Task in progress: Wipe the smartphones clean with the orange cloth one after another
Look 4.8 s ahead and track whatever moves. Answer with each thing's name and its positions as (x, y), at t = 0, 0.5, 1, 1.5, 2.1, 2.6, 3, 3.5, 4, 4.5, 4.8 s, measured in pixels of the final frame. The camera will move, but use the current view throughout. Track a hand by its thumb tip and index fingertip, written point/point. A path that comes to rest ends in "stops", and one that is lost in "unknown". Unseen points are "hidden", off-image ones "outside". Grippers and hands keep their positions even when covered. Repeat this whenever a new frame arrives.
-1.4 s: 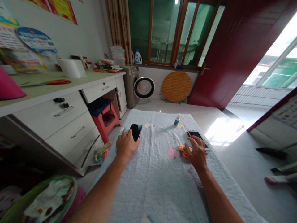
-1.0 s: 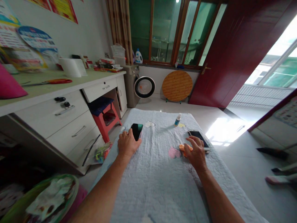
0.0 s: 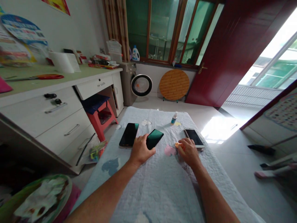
black smartphone: (152, 140) (154, 142) (158, 148) (161, 146) stops
orange cloth: (179, 146) (178, 146) (177, 147) (164, 149) (163, 139) (160, 140) (163, 156) (165, 136) (155, 134) (165, 134) (165, 141)
left hand: (153, 147)/(148, 135) (155, 150)/(152, 140) (159, 165)/(158, 144) (163, 162)/(159, 147) stops
right hand: (178, 145)/(178, 144) (178, 146)/(176, 147) (178, 146)/(176, 148) (167, 151)/(163, 153) (165, 140)/(162, 141) (162, 140)/(159, 142) (166, 157)/(162, 161) (166, 137)/(163, 138) (156, 133)/(154, 135) (166, 134)/(164, 134) (168, 143)/(164, 144)

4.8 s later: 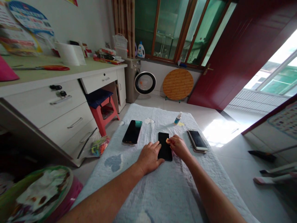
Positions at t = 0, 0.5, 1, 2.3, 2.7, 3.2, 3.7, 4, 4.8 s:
orange cloth: (168, 141) (168, 156) (168, 152) (160, 148) (162, 147) (162, 132) (165, 132) (168, 132) (164, 147)
left hand: (164, 161)/(162, 146) (164, 160)/(162, 145) (163, 161)/(161, 146) (162, 160)/(159, 137) (163, 161)/(161, 145) stops
right hand: (171, 143)/(167, 144) (168, 163)/(165, 161) (170, 153)/(166, 155) (161, 149)/(158, 152) (164, 148)/(159, 149) (163, 132)/(160, 132) (165, 132)/(163, 133) (169, 134)/(166, 134) (165, 148)/(161, 150)

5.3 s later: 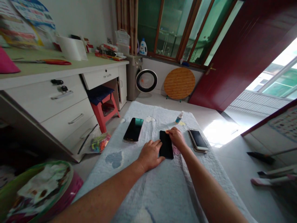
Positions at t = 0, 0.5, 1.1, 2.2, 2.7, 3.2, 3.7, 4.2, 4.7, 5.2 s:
orange cloth: (168, 132) (163, 131) (160, 150) (165, 143) (171, 137) (171, 157) (169, 138) (171, 157) (161, 155) (167, 156)
right hand: (168, 132)/(165, 133) (165, 131)/(162, 133) (162, 151)/(158, 154) (166, 144)/(162, 145) (171, 138)/(168, 137) (172, 158)/(168, 159) (169, 140)/(165, 140) (171, 158)/(168, 160) (162, 156)/(159, 158) (169, 157)/(165, 159)

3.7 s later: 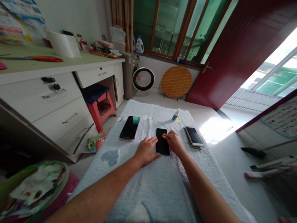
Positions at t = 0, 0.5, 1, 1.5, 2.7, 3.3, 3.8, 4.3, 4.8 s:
orange cloth: (165, 136) (167, 154) (158, 152) (163, 152) (165, 150) (167, 128) (161, 126) (164, 126) (164, 126)
right hand: (165, 137)/(162, 138) (167, 155)/(164, 157) (158, 153)/(155, 155) (165, 153)/(161, 155) (166, 150)/(162, 153) (167, 128)/(164, 129) (163, 127)/(159, 129) (166, 127)/(162, 129) (165, 127)/(162, 129)

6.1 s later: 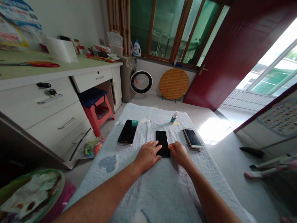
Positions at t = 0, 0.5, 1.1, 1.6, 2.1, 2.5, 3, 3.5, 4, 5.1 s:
orange cloth: (170, 147) (170, 148) (167, 133) (170, 151) (170, 159) (158, 159) (167, 160) (158, 159) (171, 158) (159, 130)
left hand: (161, 158)/(162, 146) (161, 158)/(162, 147) (161, 157)/(163, 147) (161, 157)/(162, 145) (157, 151)/(161, 146) (158, 151)/(161, 146) (158, 151)/(161, 146) (158, 151)/(161, 146) (158, 151)/(161, 145) (166, 166)/(168, 161)
right hand: (170, 146)/(170, 153) (171, 148)/(168, 151) (168, 132)/(167, 135) (171, 150)/(169, 155) (173, 161)/(169, 163) (160, 159)/(157, 161) (168, 161)/(165, 163) (159, 160)/(158, 163) (173, 157)/(171, 162) (160, 131)/(159, 132)

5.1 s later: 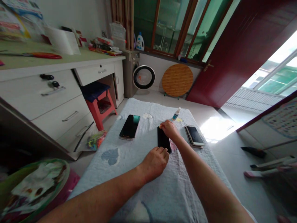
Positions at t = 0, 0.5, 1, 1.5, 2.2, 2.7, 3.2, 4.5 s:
orange cloth: (161, 126) (157, 131) (157, 145) (158, 126) (158, 147) (158, 127) (167, 146) (176, 152)
left hand: (167, 161)/(169, 156) (172, 171)/(169, 155) (173, 171)/(169, 155) (172, 170)/(168, 153) (173, 170)/(169, 154) (171, 170)/(170, 153) (171, 169)/(171, 154) (163, 152)/(161, 142)
right hand: (162, 127)/(160, 128) (159, 132)/(157, 135) (159, 144)/(158, 147) (159, 126)/(157, 128) (160, 147)/(157, 151) (159, 126)/(156, 127) (167, 143)/(164, 147) (174, 144)/(171, 147)

